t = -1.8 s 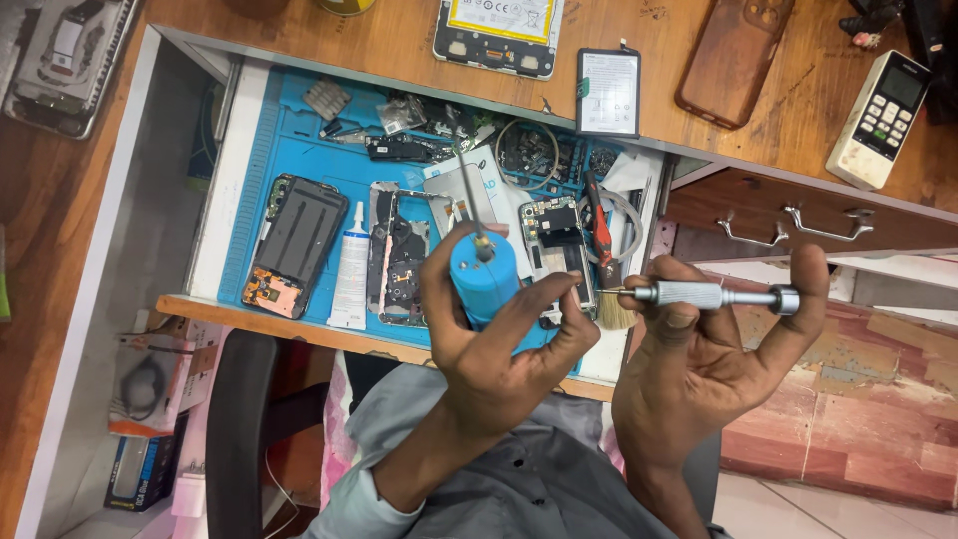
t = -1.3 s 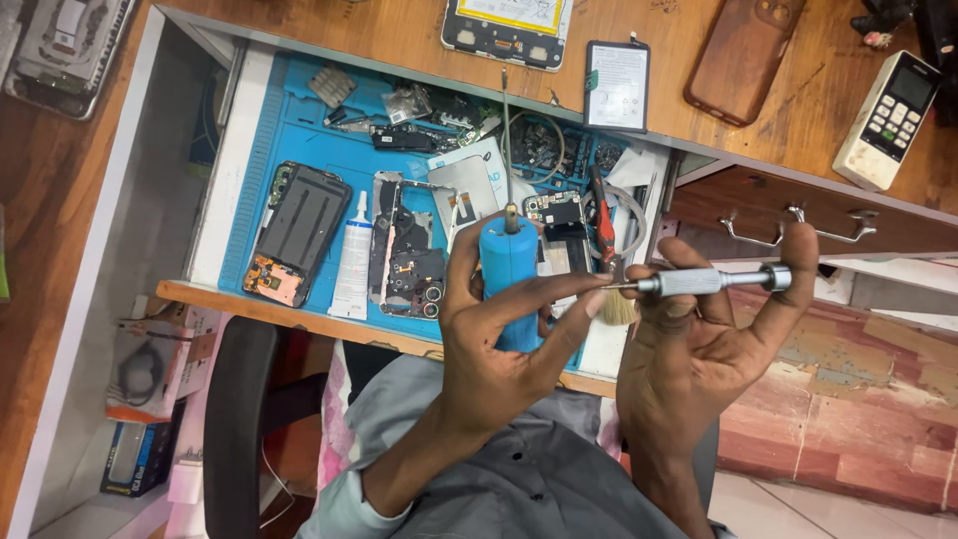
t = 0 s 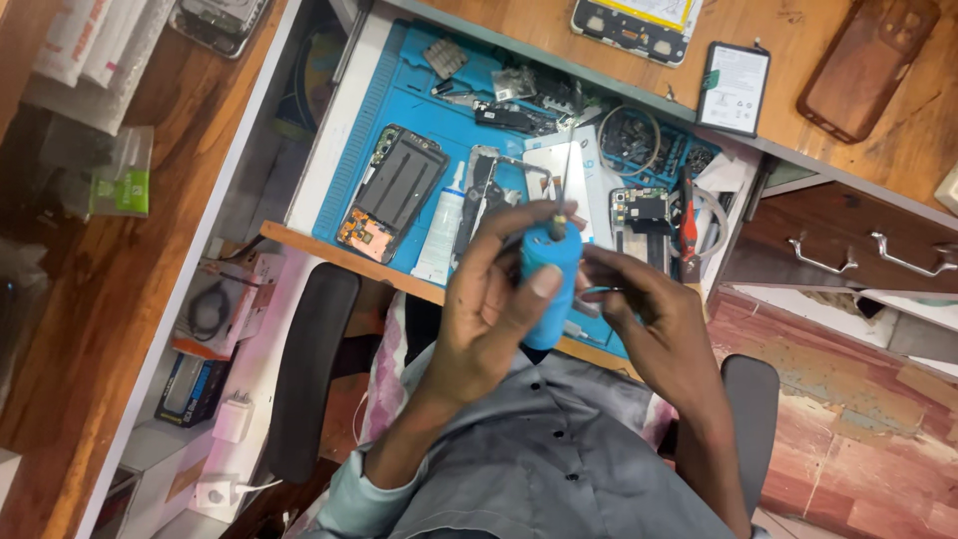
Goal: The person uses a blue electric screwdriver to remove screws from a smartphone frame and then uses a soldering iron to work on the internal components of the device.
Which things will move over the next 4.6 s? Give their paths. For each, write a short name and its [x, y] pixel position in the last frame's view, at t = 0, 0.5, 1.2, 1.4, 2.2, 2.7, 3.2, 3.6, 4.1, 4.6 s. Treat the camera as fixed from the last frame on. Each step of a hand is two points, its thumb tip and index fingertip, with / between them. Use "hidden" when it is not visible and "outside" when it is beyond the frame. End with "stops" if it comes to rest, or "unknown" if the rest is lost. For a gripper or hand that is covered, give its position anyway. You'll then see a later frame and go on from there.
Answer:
blue electric rotary tool: [548, 284] [594, 325] [604, 362] [601, 361] [630, 395] [742, 456] [720, 460] [728, 468] [733, 472] [797, 488]
left hand: [553, 278]/[559, 218] [586, 222]/[609, 198] [615, 243]/[642, 225] [600, 238]/[626, 226] [687, 246]/[703, 234] [784, 290]/[809, 304] [784, 288]/[796, 301] [811, 294]/[822, 313] [820, 300]/[826, 317] [842, 345]/[867, 319]
right hand: [593, 299]/[591, 258] [609, 331]/[570, 307] [624, 294]/[588, 324] [612, 289]/[581, 309] [663, 304]/[632, 294] [770, 345]/[771, 383] [738, 358]/[743, 391] [758, 369]/[739, 379] [762, 372]/[754, 390] [803, 391]/[800, 431]

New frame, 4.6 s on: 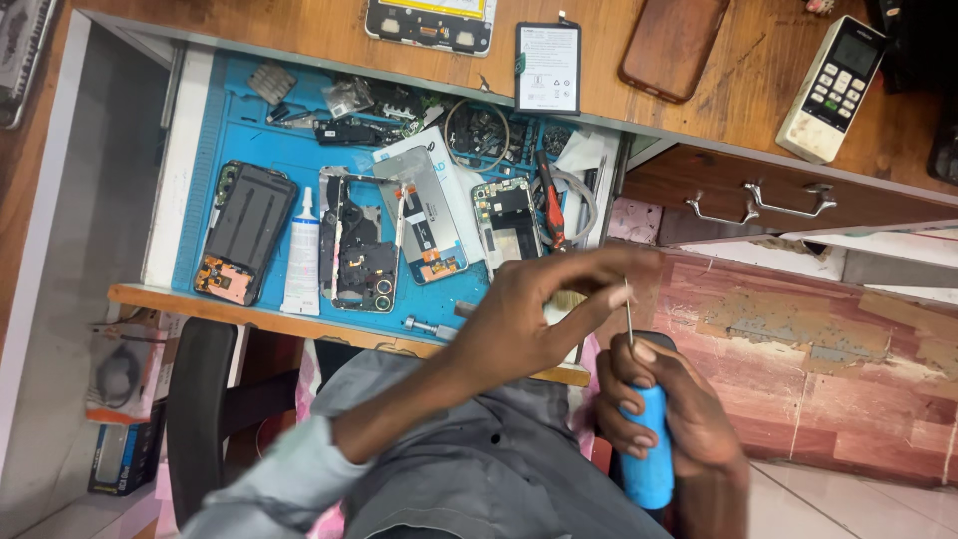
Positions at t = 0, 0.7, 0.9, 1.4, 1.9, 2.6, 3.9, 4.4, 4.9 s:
blue electric rotary tool: [645, 443] [667, 524] [659, 524] [707, 494] [631, 464] [527, 440] [476, 299] [436, 254] [432, 257]
hollow smartphone frame with camera rings: [359, 243] [359, 243] [359, 243] [359, 243] [359, 243] [359, 243] [372, 242] [357, 269] [335, 297]
left hand: [616, 301]/[639, 270] [522, 454]/[528, 428] [494, 447]/[502, 421] [568, 306]/[570, 294] [701, 283]/[714, 248] [474, 270]/[489, 249] [340, 235]/[333, 234] [320, 255]/[299, 234] [271, 292]/[258, 245]
right hand: [642, 346]/[645, 386] [617, 464]/[623, 514] [621, 462]/[617, 485] [701, 395]/[705, 437] [645, 357]/[623, 395] [522, 337]/[502, 369] [455, 258]/[460, 213] [406, 223]/[423, 177] [387, 256]/[433, 170]

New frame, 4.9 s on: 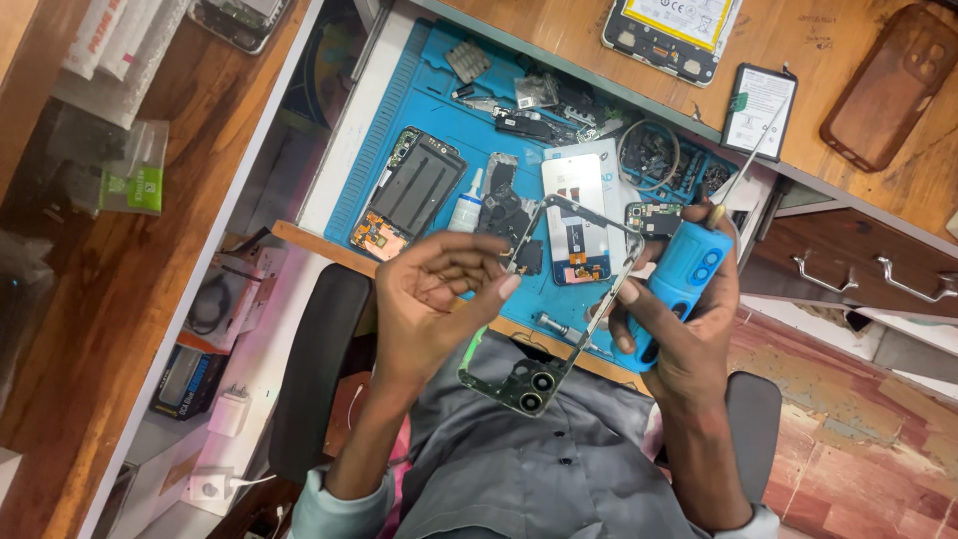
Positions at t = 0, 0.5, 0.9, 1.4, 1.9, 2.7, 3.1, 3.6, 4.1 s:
blue electric rotary tool: [674, 293] [651, 293] [595, 315] [609, 391] [613, 399] [622, 404] [620, 398] [614, 401] [627, 395]
hollow smartphone frame with camera rings: [551, 304] [543, 309] [484, 333] [439, 320] [451, 317] [441, 321] [448, 317] [463, 317] [463, 325]
left hand: [509, 287]/[501, 236] [479, 261]/[525, 217] [504, 240]/[560, 199] [512, 227]/[574, 193] [564, 278]/[597, 223] [555, 285]/[565, 273] [556, 275]/[566, 263] [562, 272]/[583, 235] [562, 266]/[590, 259]
right hand: [628, 280]/[692, 208] [628, 268]/[669, 209] [564, 288]/[601, 236] [588, 385]/[572, 305] [592, 385]/[570, 325] [608, 387]/[566, 341] [608, 377]/[565, 338] [601, 384]/[565, 337] [616, 382]/[579, 333]

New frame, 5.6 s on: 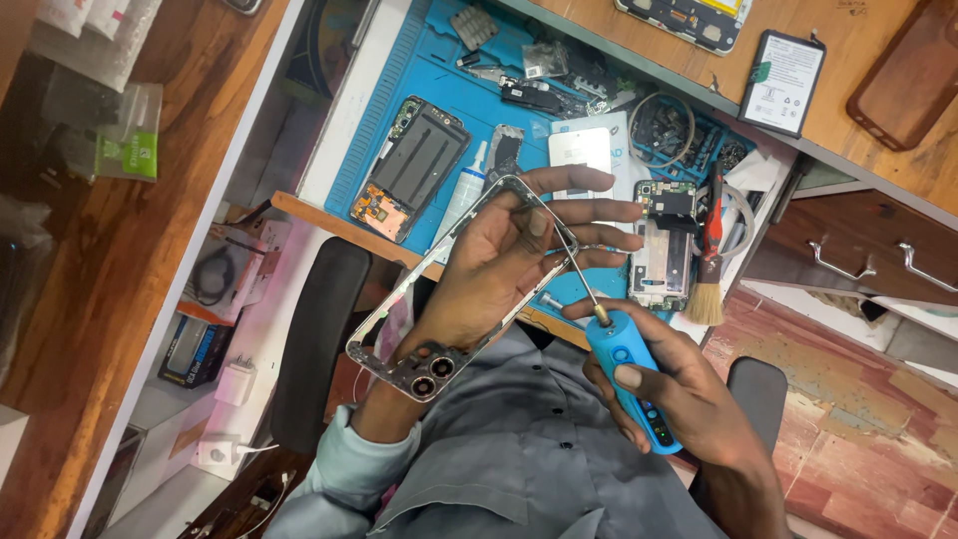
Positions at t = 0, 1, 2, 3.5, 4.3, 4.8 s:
blue electric rotary tool: [633, 382] [623, 378] [631, 385] [625, 377] [647, 323] [628, 309]
hollow smartphone frame with camera rings: [461, 287] [430, 294] [446, 287] [446, 303] [504, 373] [520, 310]
left hand: [547, 212]/[600, 179] [548, 211]/[575, 172] [544, 231]/[586, 192] [561, 243]/[600, 257] [592, 282]/[622, 233] [307, 298]/[299, 313]
right hand: [616, 369]/[577, 314] [604, 360]/[571, 312] [615, 380]/[581, 313] [606, 367]/[579, 316] [617, 308]/[627, 272] [599, 292]/[608, 258]

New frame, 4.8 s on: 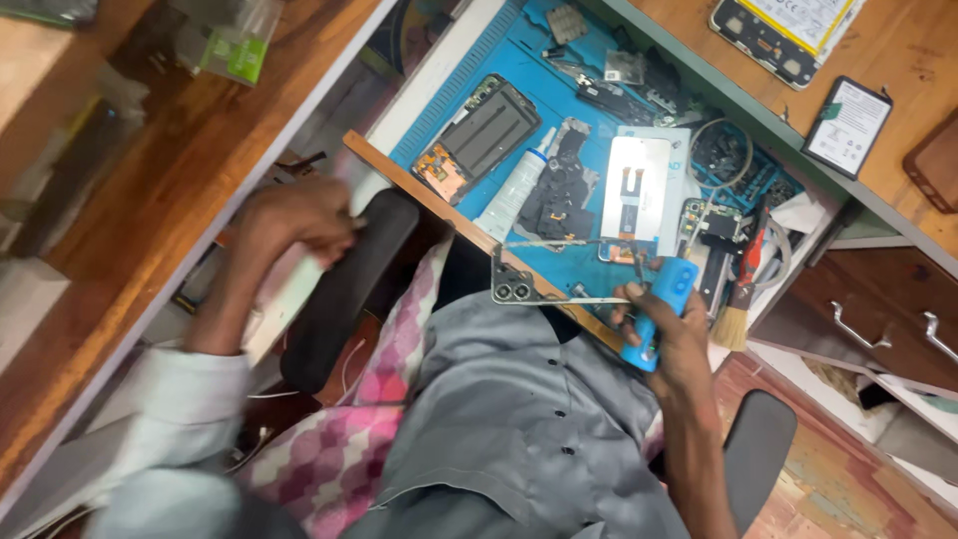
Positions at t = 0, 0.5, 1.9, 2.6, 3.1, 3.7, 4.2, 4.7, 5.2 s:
blue electric rotary tool: [659, 311] [643, 317] [662, 319] [642, 322] [495, 277] [641, 283] [591, 196] [563, 203] [512, 145]
hollow smartphone frame with camera rings: [569, 273] [546, 247] [586, 235] stops
white charging cable: hidden hidden [275, 361] [320, 329] [411, 365] [504, 346] [424, 331] [285, 306] [631, 422]
left hand: [353, 233]/[341, 246] [313, 352]/[306, 356] [312, 237]/[320, 232] [344, 253]/[356, 200] [427, 323]/[423, 257] [287, 301]/[278, 291] [517, 315]/[549, 294] [570, 340]/[591, 309] [541, 260]/[561, 239]
right hand: [635, 288]/[650, 261] [615, 286]/[637, 273] [634, 287]/[649, 276] [603, 316]/[629, 298] [450, 277]/[466, 226] [679, 251]/[632, 218] [685, 111]/[577, 128] [641, 161]/[560, 144] [900, 396]/[755, 359]

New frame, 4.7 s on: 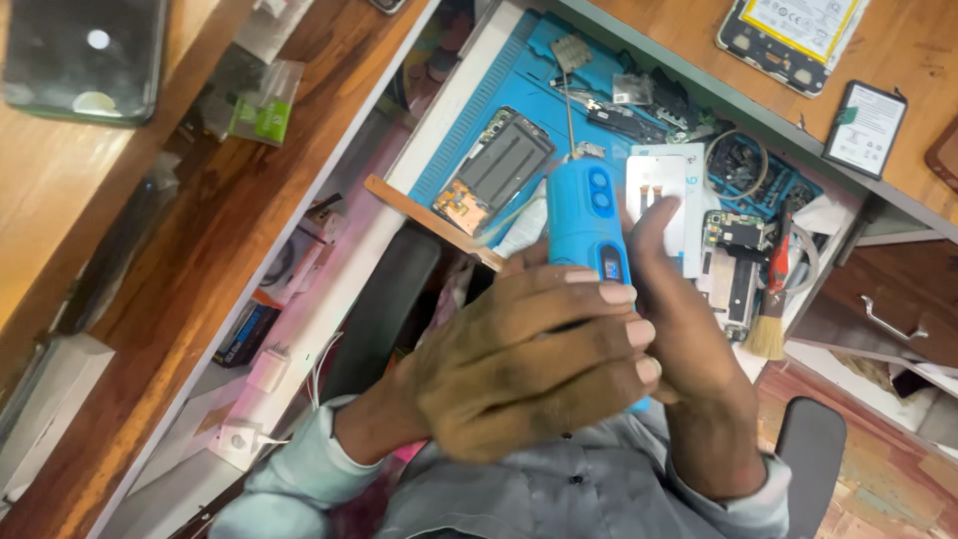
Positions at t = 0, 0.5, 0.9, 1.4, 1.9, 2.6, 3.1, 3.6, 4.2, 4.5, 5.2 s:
blue electric rotary tool: [593, 247] [540, 201] [597, 180] [595, 149] [597, 147] [639, 176] [685, 225] [748, 213] [732, 222] [743, 227] [770, 237]
white charging cable: [317, 377] [679, 453] [604, 379] [578, 403] [585, 411] [580, 436] [619, 425] [629, 327] [635, 336] [633, 336] [651, 332]
left hand: [621, 393]/[644, 366] [580, 311]/[603, 294] [623, 287]/[652, 260] [637, 288]/[662, 249] [629, 301]/[661, 265] [621, 338]/[669, 310] [629, 349]/[677, 333] [634, 349]/[631, 348] [641, 358]/[631, 329] [636, 357]/[634, 353] [643, 357]/[638, 341]
right hand: [668, 196]/[575, 178] outside/[802, 378] [784, 266]/[763, 255] [693, 376]/[643, 366] [662, 330]/[618, 377] [684, 348]/[618, 377] [728, 264]/[674, 196] [757, 247]/[745, 174] [758, 277]/[723, 192] [752, 288]/[720, 209] [785, 281]/[777, 214]

